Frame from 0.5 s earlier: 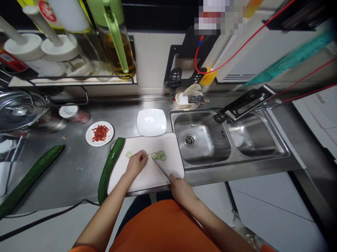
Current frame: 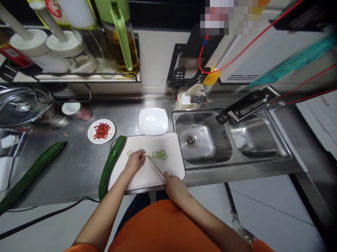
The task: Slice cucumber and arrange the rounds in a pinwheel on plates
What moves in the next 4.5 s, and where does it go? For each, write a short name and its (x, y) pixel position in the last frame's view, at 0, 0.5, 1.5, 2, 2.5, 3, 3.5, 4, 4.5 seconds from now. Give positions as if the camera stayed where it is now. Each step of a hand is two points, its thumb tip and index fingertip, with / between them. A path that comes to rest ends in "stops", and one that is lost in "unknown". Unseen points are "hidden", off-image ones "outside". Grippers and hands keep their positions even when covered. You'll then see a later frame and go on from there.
kitchen knife with black handle: (160, 172) (157, 172) (160, 176) (162, 177) (164, 179) (165, 174) (158, 171) (157, 170) (163, 175)
thin cucumber slice: (146, 155) (146, 156) (131, 152) (130, 153) (130, 153) (130, 153) (130, 153) (130, 153) hidden
thin cucumber slice: hidden hidden hidden (155, 155) (156, 155) (150, 156) (148, 156) (149, 156) (136, 152)
left hand: (143, 157)/(146, 153) (141, 157)/(143, 153) (130, 152)/(129, 151) (147, 156)/(148, 151) (154, 155)/(156, 152) (146, 156)/(147, 155) (144, 155)/(147, 156) (144, 155)/(147, 156) (134, 153)/(134, 152)
right hand: (171, 183)/(165, 178) (167, 182)/(162, 177) (174, 190)/(167, 186) (177, 191)/(170, 187) (179, 192)/(171, 188) (178, 187)/(172, 184) (169, 180)/(163, 176) (166, 182)/(161, 175) (178, 190)/(170, 186)

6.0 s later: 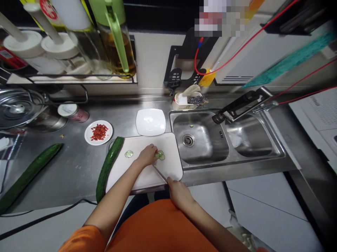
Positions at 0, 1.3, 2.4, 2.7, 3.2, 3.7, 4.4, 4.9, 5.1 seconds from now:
kitchen knife with black handle: (163, 176) (156, 171) (159, 174) (160, 174) (162, 176) (163, 176) (158, 169) (157, 168) (156, 168)
thin cucumber slice: (157, 155) (146, 156) (139, 154) (131, 153) stops
thin cucumber slice: hidden hidden hidden hidden (161, 153) (158, 152) (147, 154) stops
left hand: (155, 156)/(157, 153) (141, 156)/(143, 156) (136, 155)/(137, 154) (128, 154)/(128, 151) (157, 153)/(163, 153) (156, 153)/(158, 154) (143, 155)/(144, 156) stops
right hand: (176, 188)/(169, 185) (165, 180)/(160, 177) (173, 188)/(166, 184) (174, 188)/(167, 184) (176, 188)/(169, 184) (176, 187)/(169, 184) (167, 179)/(163, 175) (166, 179)/(161, 175) (166, 179)/(160, 174)

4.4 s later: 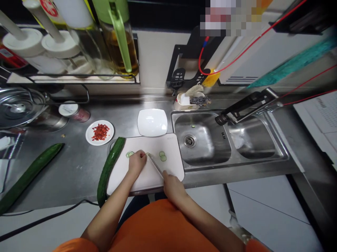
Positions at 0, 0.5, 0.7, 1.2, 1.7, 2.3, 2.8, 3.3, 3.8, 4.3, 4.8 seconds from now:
kitchen knife with black handle: (160, 171) (158, 170) (157, 169) (161, 174) (164, 177) (165, 177) (160, 171) (157, 170) (157, 170) (160, 173) (162, 175)
thin cucumber slice: (148, 155) (148, 155) (148, 155) (133, 153) (130, 154) (130, 154) (130, 154) (130, 154) (130, 154) hidden hidden
thin cucumber slice: (164, 158) (164, 158) (164, 158) (164, 158) (164, 158) (160, 155) (147, 156) (148, 155) (148, 156) (142, 154) (131, 154)
left hand: (144, 156)/(145, 157) (144, 156)/(145, 156) (144, 155)/(145, 156) (132, 154)/(132, 155) (158, 158)/(160, 156) (160, 156)/(160, 156) (144, 156)/(145, 157) (143, 156)/(145, 157) (143, 156)/(145, 156) (140, 154)/(140, 154) (151, 153)/(153, 150)
right hand: (169, 181)/(164, 176) (167, 181)/(162, 176) (167, 181)/(161, 175) (175, 189)/(168, 184) (177, 190)/(169, 185) (178, 190)/(170, 186) (169, 181)/(164, 177) (167, 180)/(162, 176) (166, 180)/(160, 175) (174, 188)/(166, 183) (175, 188)/(168, 184)

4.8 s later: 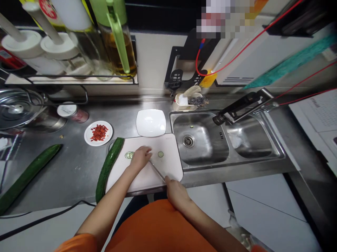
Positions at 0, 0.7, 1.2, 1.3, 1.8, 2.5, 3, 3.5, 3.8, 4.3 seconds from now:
kitchen knife with black handle: (161, 175) (165, 174) (157, 168) (156, 168) (154, 167) (158, 171) (174, 158) (172, 157) (170, 157) (171, 152)
cucumber with cut end: (106, 169) (106, 169) (106, 169) (106, 169) (106, 169) (106, 169) (104, 172) (102, 176) (101, 177) (102, 173)
thin cucumber slice: (161, 154) (158, 154) (146, 157) (146, 157) (147, 157) (132, 155) stops
left hand: (150, 154)/(151, 150) (156, 154)/(157, 154) (142, 156)/(144, 158) (142, 156)/(144, 157) (142, 156)/(144, 157) (126, 155)/(127, 154) (122, 155)/(120, 149) (113, 161)/(104, 154) (112, 163)/(102, 155) (115, 161)/(102, 153)
right hand: (174, 188)/(166, 184) (174, 187)/(167, 183) (168, 181)/(163, 176) (168, 180)/(162, 176) (166, 181)/(160, 175) (172, 184)/(165, 181) (178, 174)/(179, 161) unknown

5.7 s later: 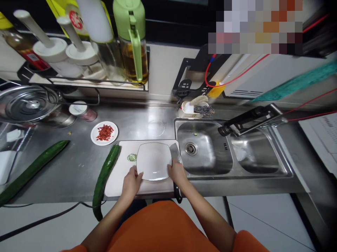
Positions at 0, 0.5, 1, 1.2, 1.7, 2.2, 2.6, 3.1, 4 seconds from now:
thin cucumber slice: (132, 157) (132, 157) (133, 156) (133, 157) (134, 157) (132, 157) (137, 154) (149, 157) (155, 150)
left hand: (140, 172)/(138, 173) (142, 174)/(140, 173) (130, 160)/(129, 155) (130, 159)/(130, 155) (130, 158)/(130, 158) (128, 158)/(128, 158) (133, 157)/(133, 157) (148, 152)/(147, 156) (152, 148)/(154, 146)
right hand: (170, 164)/(171, 162) (173, 167)/(172, 165) (173, 167)/(173, 164) (172, 167)/(171, 164) (160, 162)/(156, 160) (137, 160)/(135, 159) (142, 156)/(138, 152) (153, 156)/(151, 157) (159, 150)/(157, 150)

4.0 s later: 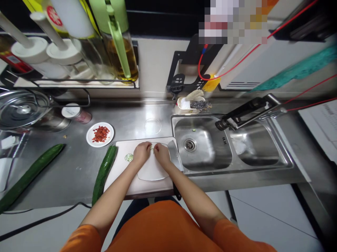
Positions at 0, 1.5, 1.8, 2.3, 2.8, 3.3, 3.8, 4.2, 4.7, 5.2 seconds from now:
thin cucumber slice: (129, 157) (129, 157) (129, 157) (129, 157) (130, 157) (139, 158) (147, 156) (153, 150) stops
left hand: (149, 146)/(151, 144) (149, 154)/(153, 148) (149, 154)/(153, 148) (146, 155)/(150, 148) (128, 161)/(128, 158) (138, 160)/(136, 158) (147, 154)/(150, 158) (151, 152)/(149, 151) (150, 149)/(150, 150) (150, 149)/(150, 150)
right hand: (157, 148)/(154, 149) (157, 159)/(154, 153) (157, 159)/(153, 153) (157, 159)/(153, 153) (156, 162)/(153, 159) (147, 157)/(145, 154) (150, 157)/(149, 157) (156, 149)/(155, 150) (157, 145)/(156, 146) (157, 144)/(156, 146)

